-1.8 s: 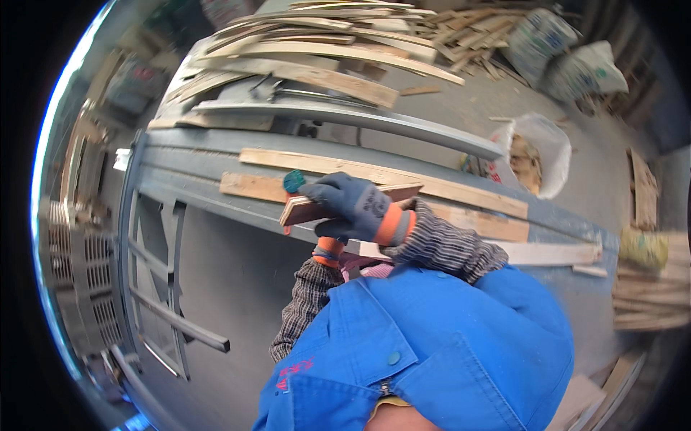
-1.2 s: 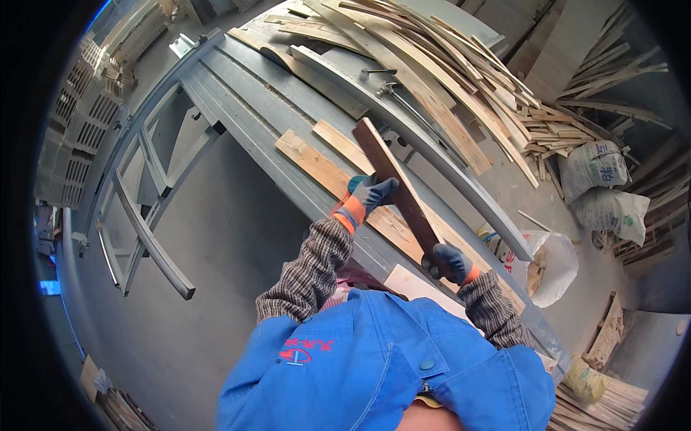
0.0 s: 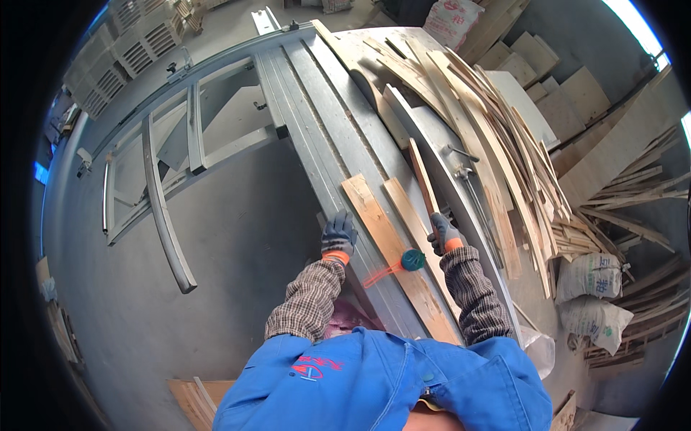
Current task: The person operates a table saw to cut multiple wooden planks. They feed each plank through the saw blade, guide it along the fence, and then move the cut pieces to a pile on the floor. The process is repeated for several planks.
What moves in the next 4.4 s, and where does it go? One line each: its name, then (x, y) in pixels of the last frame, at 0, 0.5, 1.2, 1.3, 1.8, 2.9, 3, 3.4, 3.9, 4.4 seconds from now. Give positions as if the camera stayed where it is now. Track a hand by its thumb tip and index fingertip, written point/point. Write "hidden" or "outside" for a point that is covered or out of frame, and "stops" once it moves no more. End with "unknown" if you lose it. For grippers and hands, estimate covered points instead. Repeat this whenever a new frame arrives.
short reddish-brown wooden push stick: (424, 182) (411, 158) (398, 142) (396, 139) (384, 223) hidden hidden hidden hidden hidden
pale medium-length wooden plank: (365, 79) (355, 68) (342, 59) (339, 57) (344, 54) (322, 28) (321, 26) outside outside (158, 303)
left hand: (354, 231)/(350, 213) (357, 234)/(352, 216) (352, 236)/(352, 221) (344, 235)/(346, 222) (190, 236)/(175, 232) (192, 197)/(190, 197) (191, 201)/(189, 201) (195, 192)/(192, 192) (186, 121)/(170, 113) (186, 244)/(172, 232)
right hand: (433, 216)/(432, 215) (419, 187)/(419, 189) (403, 164)/(403, 175) (399, 162)/(401, 168) (395, 263)/(417, 246) (335, 52)/(348, 49) (336, 50)/(347, 48) (350, 20)/(360, 18) outside (192, 238)/(173, 228)

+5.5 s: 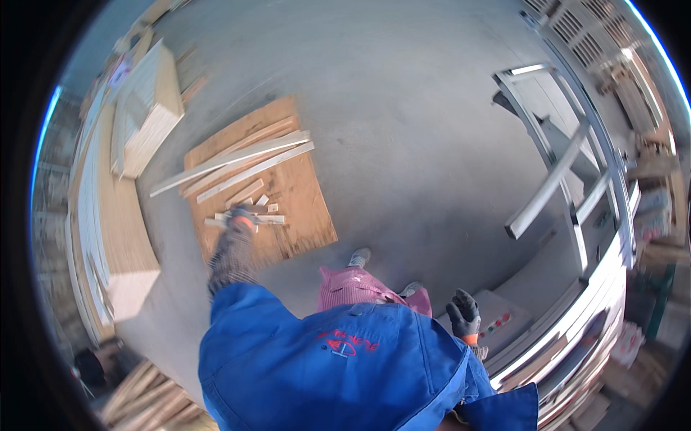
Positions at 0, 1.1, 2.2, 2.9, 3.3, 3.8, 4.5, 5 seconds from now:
long pale narrow wooden plank: (478, 396) (478, 396) (503, 390) (481, 387) (486, 385) (479, 384) (479, 370) (495, 390)
left hand: (259, 220)/(246, 206) (486, 324)/(492, 318) (509, 408)/(505, 405) (506, 395)/(502, 391) (514, 387)/(508, 378) (503, 395)/(498, 391) (520, 360)/(536, 335) (547, 345)/(542, 342)
right hand: (450, 307)/(459, 294) outside (491, 418)/(497, 424) outside outside outside outside (493, 412)/(492, 409)

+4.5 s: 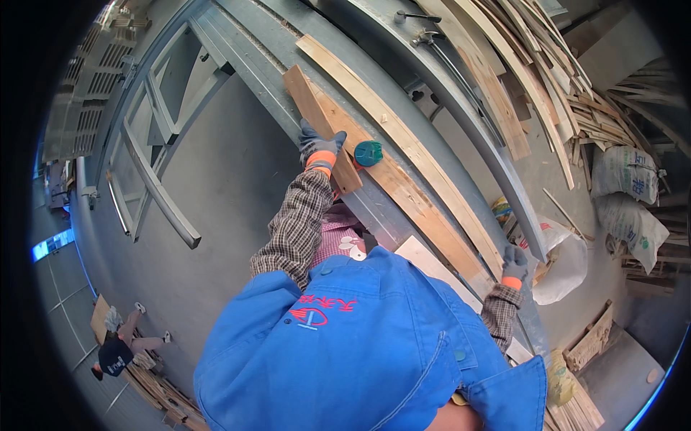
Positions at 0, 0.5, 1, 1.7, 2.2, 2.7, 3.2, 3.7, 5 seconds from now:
short reddish-brown wooden push stick: (322, 127) (303, 129) (293, 112) (310, 105) (303, 104) stops
long wide plank with knots and brown streaks: (475, 59) (475, 59) (475, 59) (479, 18) (537, 86) (512, 168) (478, 164) (456, 130) (432, 111)
left hand: (344, 135)/(302, 122) (291, 120)/(298, 119) (297, 97)/(287, 103) (318, 85)/(302, 78) (426, 68)/(424, 68) (474, 140)/(469, 134) (455, 154)/(435, 149) (435, 115)/(417, 112) (399, 73)/(384, 75)
right hand: (506, 248)/(507, 250) (421, 189)/(425, 181) (485, 187)/(501, 175) (536, 131)/(537, 133) (557, 235)/(550, 237) (530, 312)/(534, 307) (537, 294)/(533, 292) (525, 252)/(528, 253) (507, 224)/(513, 235)

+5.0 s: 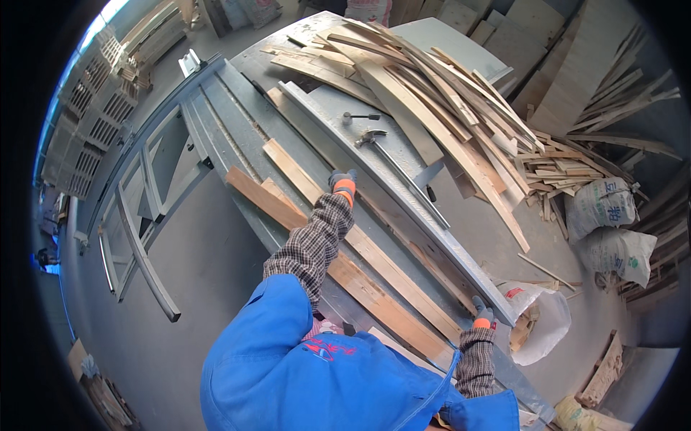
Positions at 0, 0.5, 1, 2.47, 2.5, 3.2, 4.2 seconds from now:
long wide plank with knots and brown streaks: (379, 205) (387, 198) (375, 188) (358, 167) (358, 167) (346, 149) (320, 129)
left hand: (360, 169)/(349, 172) (372, 191)/(363, 188) (368, 181)/(354, 179) (365, 172)/(348, 171) (365, 170)/(347, 169) (343, 147)/(324, 147) (357, 168)/(342, 154)
right hand: (476, 300)/(485, 310) (477, 304)/(483, 302) (476, 291)/(480, 297) (455, 267)/(457, 278) (454, 266)/(456, 277) (431, 243)/(433, 259) (402, 201)/(406, 217)

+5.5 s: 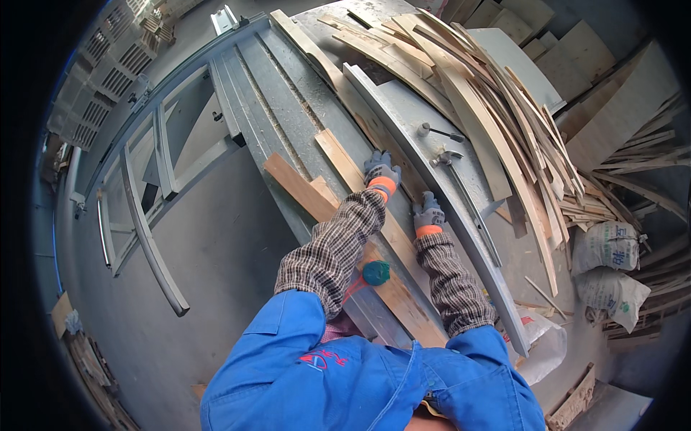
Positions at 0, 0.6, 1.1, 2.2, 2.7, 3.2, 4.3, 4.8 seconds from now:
short reddish-brown wooden push stick: (310, 198) (310, 198) (313, 206) (355, 193) (441, 230) (432, 220) (406, 183) (400, 176)
long wide plank with knots and brown streaks: (358, 108) (351, 101) (345, 104) (345, 104) (355, 102) (341, 96) (308, 72) (309, 69)
left hand: (395, 168)/(383, 153) (383, 151)/(372, 138) (294, 189)/(289, 178) (257, 321)/(253, 318) (257, 326)/(255, 325) (264, 321)/(259, 318) (260, 331)/(257, 330) (258, 329)/(256, 328)
right hand: (413, 204)/(423, 193) (400, 188)/(410, 177) (429, 244)/(435, 230) (383, 245)/(380, 228) (462, 280)/(457, 270) (449, 276)/(448, 262) (421, 226)/(420, 217) (411, 217)/(413, 208)

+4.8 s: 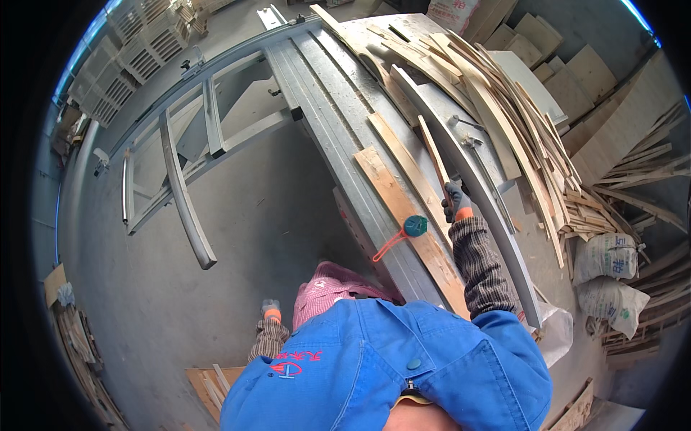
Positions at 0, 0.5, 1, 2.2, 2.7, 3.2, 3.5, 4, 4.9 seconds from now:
short reddish-brown wooden push stick: (435, 158) (432, 148) (428, 138) (418, 124) (412, 120) (412, 116) (411, 113) (398, 99) (377, 167)
long wide plank with knots and brown streaks: (375, 64) (369, 59) (367, 55) (356, 48) (350, 47) (350, 43) (349, 42) (340, 37) (328, 28)
left hand: (274, 301)/(272, 301) (274, 303)/(272, 303) (275, 306)/(273, 306) (276, 310)/(274, 311) (275, 311)/(275, 314) (277, 315)/(276, 316) (279, 317)/(277, 318) (272, 319)/(271, 321) (196, 270)/(192, 269)
right hand: (446, 185)/(446, 182) (442, 171)/(440, 174) (439, 159)/(438, 171) (430, 141)/(428, 154) (425, 136)/(424, 146) (421, 132)/(421, 141) (419, 129)/(419, 138) (410, 116)/(410, 123) (388, 189)/(400, 172)

